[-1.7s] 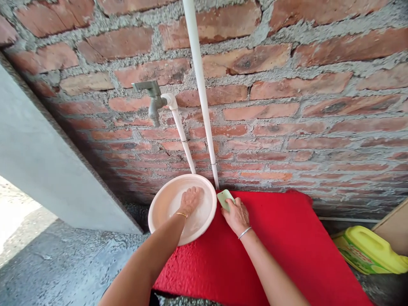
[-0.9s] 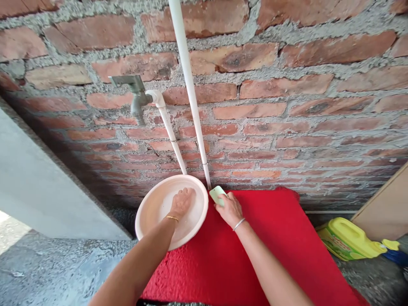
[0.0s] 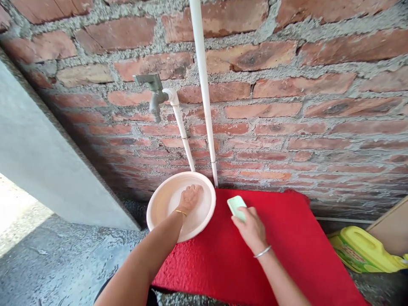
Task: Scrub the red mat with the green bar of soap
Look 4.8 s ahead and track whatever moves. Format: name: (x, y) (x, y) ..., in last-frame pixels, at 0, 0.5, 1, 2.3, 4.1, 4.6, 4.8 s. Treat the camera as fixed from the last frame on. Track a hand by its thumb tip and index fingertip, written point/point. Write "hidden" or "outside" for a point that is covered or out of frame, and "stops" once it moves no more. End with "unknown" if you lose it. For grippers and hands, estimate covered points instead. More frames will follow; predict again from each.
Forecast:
light green bar of soap: (238, 208) (287, 213) (250, 200) hidden (337, 236) (236, 221) (274, 219)
left hand: (194, 193)/(198, 190) (194, 193)/(197, 190) (193, 192)/(197, 190) (193, 191)/(195, 189) (190, 218)/(186, 195) (192, 220)/(188, 195) unknown
right hand: (237, 216)/(239, 210) (284, 219)/(286, 214) (248, 207)/(250, 202) unknown

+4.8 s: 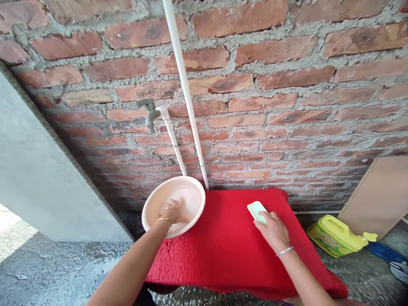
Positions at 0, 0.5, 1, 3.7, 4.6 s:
light green bar of soap: (258, 212) (314, 242) (228, 240) (265, 231) (265, 231)
right hand: (257, 220)/(258, 214) (310, 229)/(309, 239) (229, 253)/(228, 245) (264, 240)/(264, 234) (263, 242)/(264, 235)

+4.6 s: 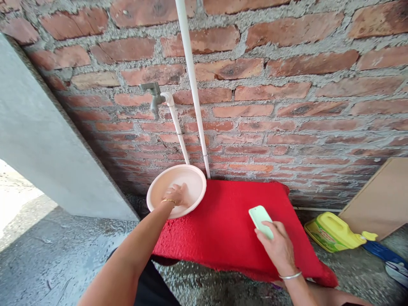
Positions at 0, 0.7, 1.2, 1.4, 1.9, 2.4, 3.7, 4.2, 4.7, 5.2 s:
light green bar of soap: (261, 221) (267, 226) (285, 230) (214, 233) (258, 222) (242, 213) (245, 199) (223, 195) (228, 189) (255, 187)
right hand: (259, 230)/(261, 224) (263, 234)/(266, 228) (279, 234)/(282, 230) (214, 244)/(215, 237) (252, 227)/(255, 223) (239, 220)/(242, 216) (243, 204)/(246, 201) (224, 203)/(224, 198) (227, 195)/(229, 191) (251, 189)/(256, 188)

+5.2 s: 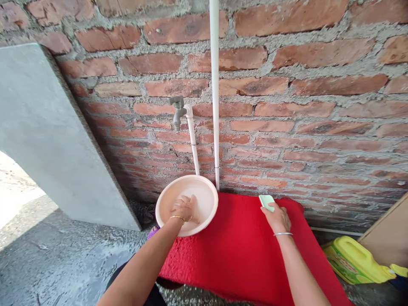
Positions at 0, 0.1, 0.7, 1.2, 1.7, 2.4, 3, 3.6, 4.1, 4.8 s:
light green bar of soap: (267, 203) (248, 201) (301, 212) (226, 214) (304, 230) (308, 241) (238, 243) (238, 259) (241, 253) (246, 246)
right hand: (263, 206)/(268, 204) (247, 207)/(250, 203) (296, 211)/(304, 214) (226, 223)/(227, 216) (299, 230)/(305, 231) (301, 242)/(306, 242) (239, 256)/(238, 248) (241, 274)/(240, 265) unknown

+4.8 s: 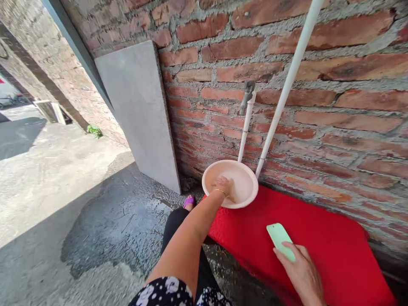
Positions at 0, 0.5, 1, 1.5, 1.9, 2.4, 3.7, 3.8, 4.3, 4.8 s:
light green bar of soap: (281, 241) (278, 253) (350, 293) (290, 273) (321, 275) (259, 232) (283, 233) (257, 228) (313, 238) (259, 208)
right hand: (277, 249)/(280, 244) (276, 264)/(278, 257) (341, 295)/(348, 294) (287, 285)/(288, 276) (316, 281)/(320, 278) (258, 242)/(259, 237) (282, 242)/(284, 236) (258, 240)/(257, 233) (305, 238)/(312, 240) (257, 215)/(258, 211)

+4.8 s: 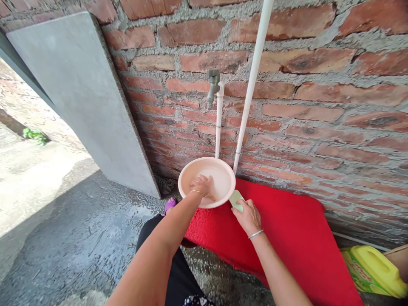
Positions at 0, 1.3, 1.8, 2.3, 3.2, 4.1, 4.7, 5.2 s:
light green bar of soap: (237, 201) (238, 198) (253, 194) (290, 201) (314, 231) (302, 236) (321, 251) (286, 246)
right hand: (236, 208)/(237, 204) (236, 205)/(238, 200) (251, 200)/(254, 197) (286, 203)/(290, 203) (308, 230)/(313, 231) (296, 241)/(299, 240) (312, 252)/(316, 251) (284, 257)/(285, 251)

